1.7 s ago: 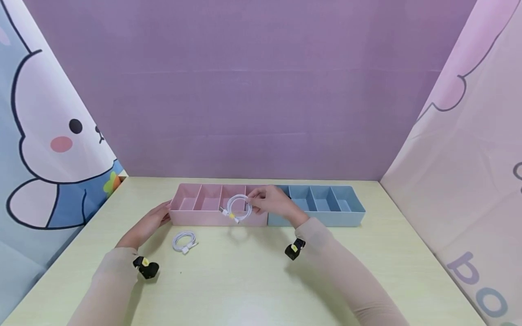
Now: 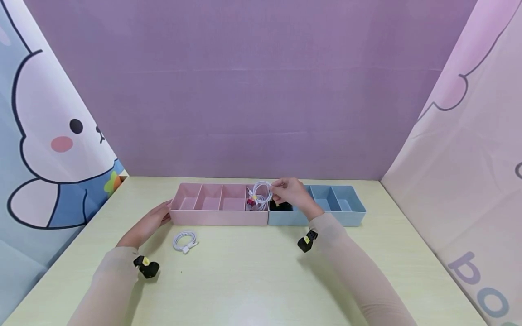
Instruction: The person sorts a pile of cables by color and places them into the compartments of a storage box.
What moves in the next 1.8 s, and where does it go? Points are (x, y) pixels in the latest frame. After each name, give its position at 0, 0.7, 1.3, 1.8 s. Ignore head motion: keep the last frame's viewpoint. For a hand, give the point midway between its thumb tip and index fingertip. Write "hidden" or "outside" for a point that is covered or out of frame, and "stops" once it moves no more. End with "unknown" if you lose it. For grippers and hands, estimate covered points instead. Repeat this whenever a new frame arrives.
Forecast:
coiled white cable with yellow tie: (262, 194) (259, 202) stops
right hand: (268, 189) (264, 189) (262, 188) (253, 193)

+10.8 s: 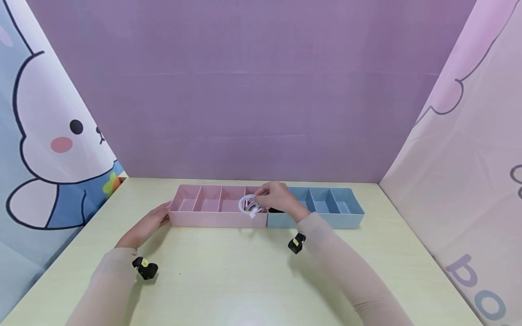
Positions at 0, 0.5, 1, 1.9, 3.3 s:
right hand: (251, 198) (257, 194) (258, 194) (257, 192) (269, 201)

